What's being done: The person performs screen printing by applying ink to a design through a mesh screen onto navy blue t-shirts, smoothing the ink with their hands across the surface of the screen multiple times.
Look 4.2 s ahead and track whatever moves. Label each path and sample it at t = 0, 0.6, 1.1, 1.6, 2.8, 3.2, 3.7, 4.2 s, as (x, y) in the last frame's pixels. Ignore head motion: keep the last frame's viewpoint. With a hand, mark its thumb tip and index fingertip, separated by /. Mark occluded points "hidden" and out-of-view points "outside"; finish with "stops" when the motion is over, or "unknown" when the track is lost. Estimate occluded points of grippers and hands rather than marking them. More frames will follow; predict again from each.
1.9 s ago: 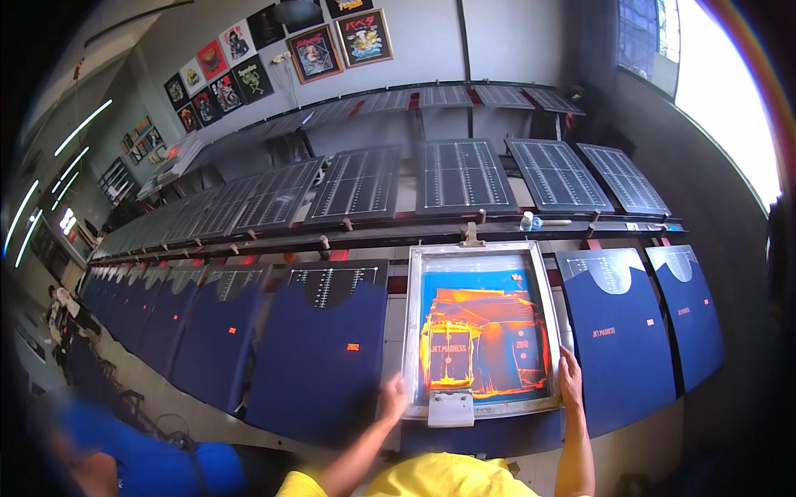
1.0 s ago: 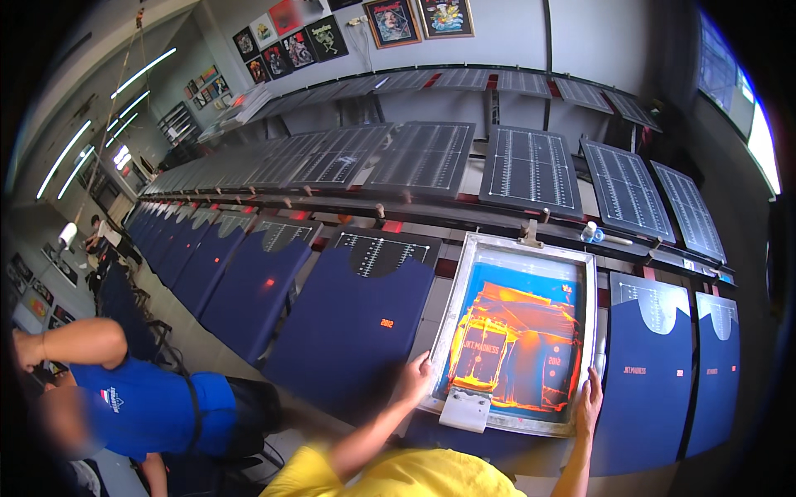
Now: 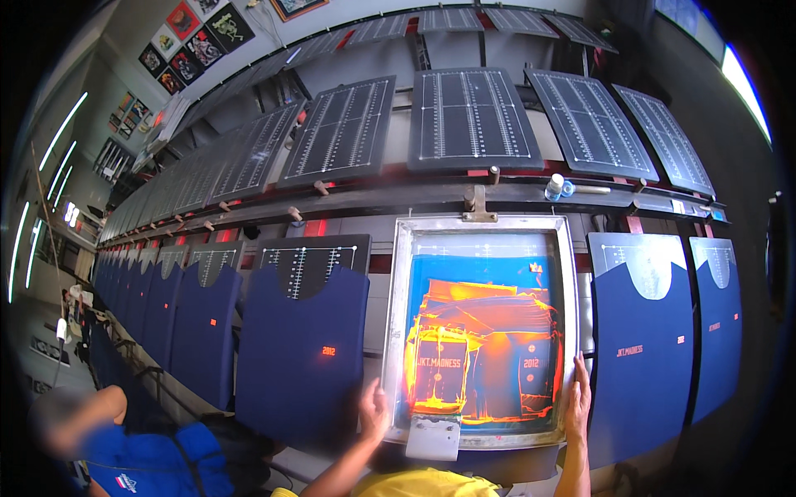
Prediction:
aluminium screen printing frame with blue mesh: (479, 333) (483, 332) (484, 336) (484, 340) (451, 317) (459, 312) (454, 320) (462, 338)
small metal squeegee: (433, 437) (429, 436) (428, 428) (430, 435) (450, 439) (445, 438) stops
left hand: (380, 389)/(378, 380) (373, 385)/(371, 376) (372, 378)/(374, 371) (371, 380)/(374, 372) (370, 414)/(372, 404) (369, 410)/(371, 400) (369, 405)/(372, 396) (379, 391)/(386, 392)
right hand: (573, 385)/(578, 358) (570, 378)/(578, 353) (571, 364)/(570, 358) (576, 372)/(579, 361) (563, 333)/(562, 319) (569, 342)/(569, 333) (571, 346)/(571, 335) (574, 348)/(575, 335)

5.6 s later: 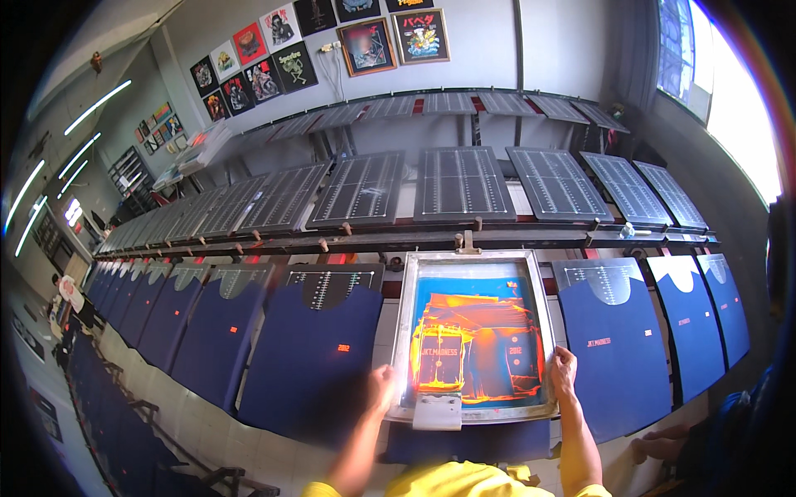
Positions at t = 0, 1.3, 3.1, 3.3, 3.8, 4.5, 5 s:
small metal squeegee: (438, 411) (446, 414) (445, 402) (439, 408) (442, 359) (441, 344) (444, 373)
left hand: (388, 366)/(389, 374) (381, 416)/(385, 411) (421, 423)/(424, 425) (426, 417)/(431, 402) (430, 364)/(436, 354) (427, 354)/(433, 344) (432, 380)/(437, 367)
right hand: (555, 354)/(554, 349) (462, 435)/(458, 407) (461, 417)/(454, 399) (460, 417)/(452, 400) (460, 368)/(456, 357) (458, 355)/(454, 346) (465, 380)/(457, 369)

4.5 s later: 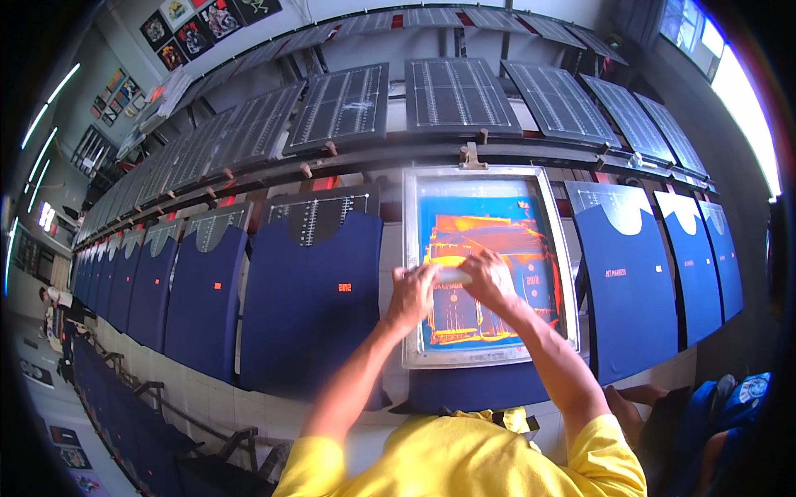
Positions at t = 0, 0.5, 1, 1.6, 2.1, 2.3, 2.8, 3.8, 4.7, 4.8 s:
aluminium screen printing frame with blue mesh: (486, 263) (486, 263) (486, 263) (486, 263) (488, 267) (488, 266) (481, 261) (309, 282) (303, 271) (309, 271)
small metal squeegee: (448, 273) (453, 305) (455, 278) (464, 349) (462, 349) (462, 352) (467, 352) (290, 353) (287, 344) (291, 344)
left hand: (434, 285)/(440, 273) (441, 315)/(446, 300) (442, 285)/(450, 271) (452, 367)/(455, 351) (404, 319)/(400, 304) (403, 316)/(400, 302) (407, 313)/(403, 296) (253, 313)/(258, 305) (252, 307)/(254, 294) (259, 309)/(262, 296)
right hand: (467, 284)/(462, 274) (475, 312)/(467, 300) (479, 281)/(471, 268) (466, 372)/(472, 341) (573, 293)/(576, 283) (572, 295)/(571, 281) (586, 288)/(579, 276) (405, 311)/(410, 293) (393, 301)/(402, 282) (395, 304)/(406, 286)

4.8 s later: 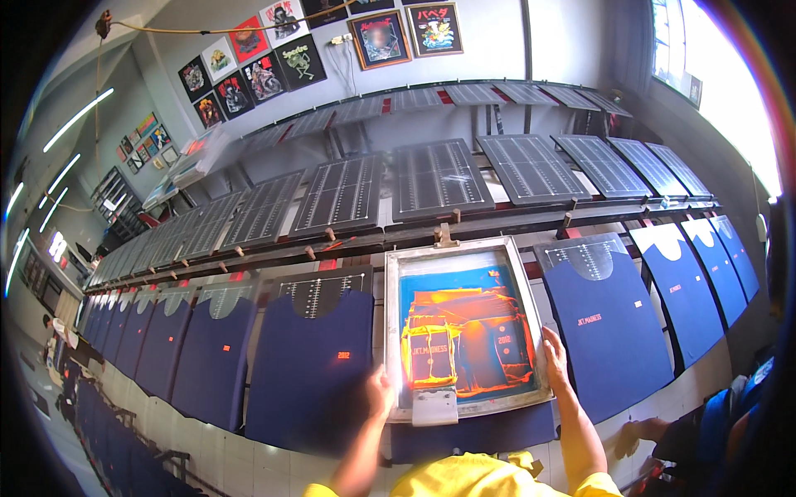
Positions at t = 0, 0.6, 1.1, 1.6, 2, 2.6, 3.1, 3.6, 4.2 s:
small metal squeegee: (434, 406) (435, 406) (434, 347) (426, 330) (436, 382) (431, 347) (432, 403) (430, 364) (428, 330)
left hand: (381, 377)/(382, 363) (385, 419)/(390, 420) (436, 417)/(449, 426) (436, 419)/(446, 432) (438, 417)/(447, 428) (415, 356)/(420, 344) (418, 409)/(423, 395) (414, 370)/(417, 357) (414, 333)/(418, 326)
right hand: (544, 343)/(543, 329) (455, 426)/(443, 400) (448, 358)/(441, 344) (441, 337)/(434, 324) (453, 392)/(445, 378) (446, 352)/(439, 343) (453, 404)/(441, 393) (448, 368)/(440, 358) (445, 334)/(440, 327)

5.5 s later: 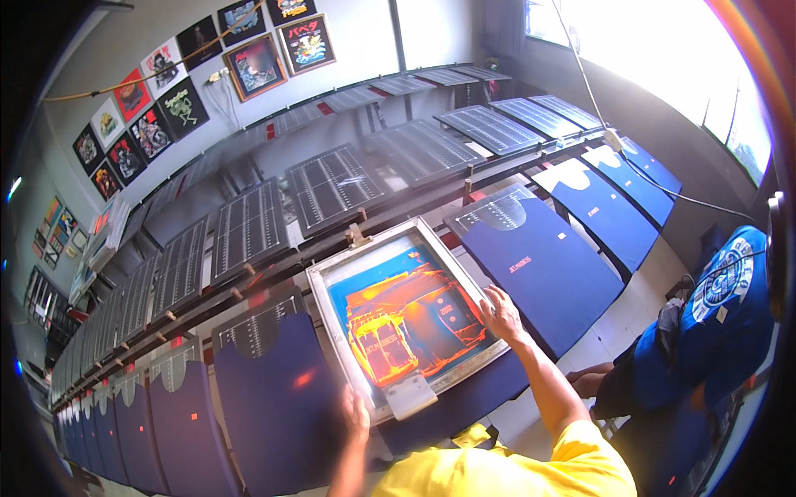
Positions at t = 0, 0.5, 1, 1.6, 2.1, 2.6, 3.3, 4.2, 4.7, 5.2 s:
aluminium screen printing frame with blue mesh: (404, 317) (410, 314) (407, 314) (403, 316) (400, 319) (400, 318) (402, 318) (401, 316) (403, 309) (402, 300)
left hand: (355, 394)/(349, 386) (347, 391)/(345, 384) (347, 392)/(347, 388) (342, 396)/(337, 388) (345, 397)/(340, 390) (341, 389)/(335, 382) (341, 398)/(335, 389) (343, 400)/(336, 391) (335, 407)/(327, 405) (336, 406)/(327, 409)
right hand: (480, 304)/(485, 292) (479, 303)/(478, 295) (478, 306)/(476, 297) (495, 296)/(482, 295) (489, 296)/(475, 293) (485, 291)/(473, 288) (482, 298)/(472, 293) (477, 310)/(473, 298) (475, 316)/(472, 302) (476, 318)/(473, 304)

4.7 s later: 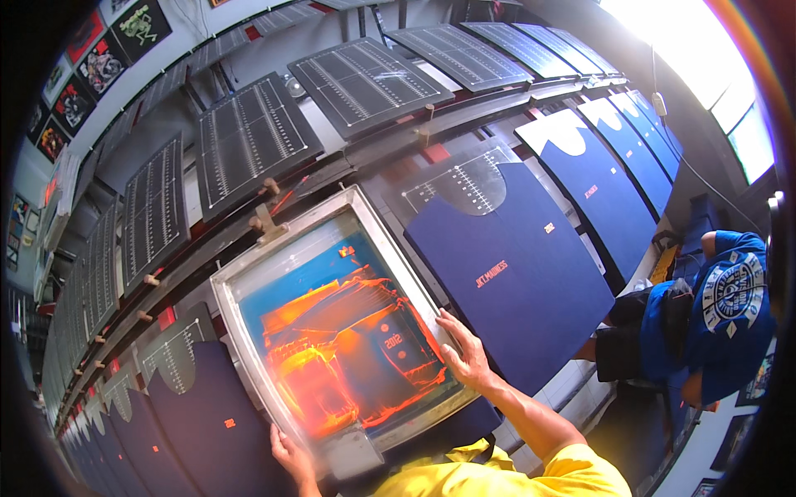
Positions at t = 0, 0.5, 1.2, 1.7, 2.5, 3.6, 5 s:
aluminium screen printing frame with blue mesh: (342, 329) (340, 316) (344, 326) (335, 351) stops
small metal squeegee: (352, 454) (353, 445) (352, 453) (353, 447) (304, 371) (347, 443) (344, 436)
left hand: (279, 432)/(273, 423) (278, 439)/(272, 432) (279, 433)/(272, 422) (293, 453)/(288, 443) (364, 443)/(379, 450) (339, 459)/(329, 444) (337, 452)/(332, 437)
right hand: (441, 348)/(441, 320) (441, 358)/(441, 327) (438, 352)/(441, 319) (399, 426)/(382, 408) (326, 374)/(310, 363) (380, 432)/(354, 425) (375, 430)/(351, 423)

